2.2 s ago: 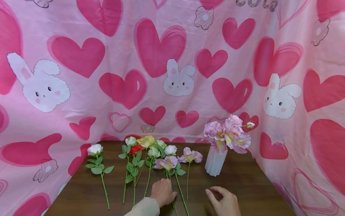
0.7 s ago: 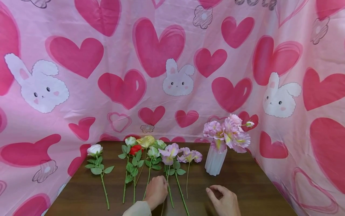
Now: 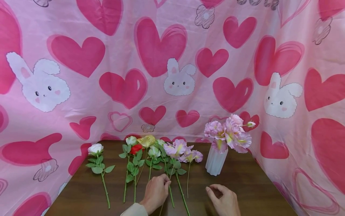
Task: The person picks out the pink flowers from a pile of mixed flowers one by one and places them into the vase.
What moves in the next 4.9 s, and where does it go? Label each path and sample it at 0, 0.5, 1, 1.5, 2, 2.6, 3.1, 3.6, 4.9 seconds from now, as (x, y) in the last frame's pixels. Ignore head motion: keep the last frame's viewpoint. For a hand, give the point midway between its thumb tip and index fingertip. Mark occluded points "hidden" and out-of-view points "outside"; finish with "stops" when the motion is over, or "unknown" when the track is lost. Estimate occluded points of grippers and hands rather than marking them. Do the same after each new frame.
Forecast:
pink artificial flower: (176, 152) (180, 152) (186, 155) (193, 156) (199, 157) (207, 159) (212, 164) (215, 168) (253, 158)
left hand: (170, 186) (173, 187) (176, 190) (179, 191) (183, 190) (187, 189) (189, 190) (190, 191) (175, 184)
right hand: (208, 190) (208, 190) (205, 190) (203, 190) (201, 187) (199, 182) (199, 179) (199, 181) (233, 169)

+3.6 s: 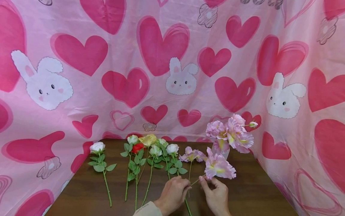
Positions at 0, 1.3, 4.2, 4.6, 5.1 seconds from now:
pink artificial flower: (217, 167) (255, 158) hidden (232, 136) (233, 136)
left hand: (191, 191) (176, 184) (170, 188) stops
right hand: (201, 181) (235, 169) unknown

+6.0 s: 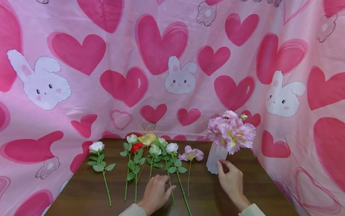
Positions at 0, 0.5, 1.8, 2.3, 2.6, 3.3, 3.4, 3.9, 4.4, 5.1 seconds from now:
pink artificial flower: (191, 156) (191, 156) (191, 156) (191, 156) (191, 156) (192, 155) (191, 154) (188, 149) (186, 146) (187, 145)
left hand: (173, 187) (174, 186) (188, 181) (189, 185) (189, 185) (183, 183) (183, 182) (179, 179) (178, 177) (175, 177)
right hand: (220, 163) (211, 179) (208, 195) (208, 195) stops

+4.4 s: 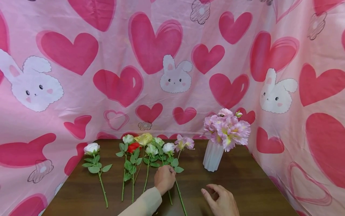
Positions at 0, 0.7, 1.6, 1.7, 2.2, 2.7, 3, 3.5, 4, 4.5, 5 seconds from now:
pink artificial flower: (183, 145) (183, 143) (185, 148) (186, 148) (194, 154) (200, 157) (206, 160) (210, 163) (210, 163) (211, 165) (213, 166)
left hand: (175, 176) (172, 176) (169, 183) (169, 184) (173, 188) (178, 189) (181, 189) (184, 189) (184, 189) (185, 190) (187, 190)
right hand: (204, 192) (203, 191) (203, 191) (203, 191) (201, 190) (200, 188) (199, 183) (201, 176) (201, 174) (201, 175) (202, 177)

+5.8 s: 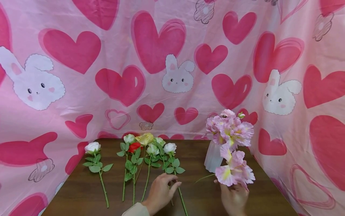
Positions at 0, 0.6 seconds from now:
pink artificial flower: (232, 171) (242, 168)
left hand: (181, 185) (171, 181)
right hand: (221, 179) (230, 174)

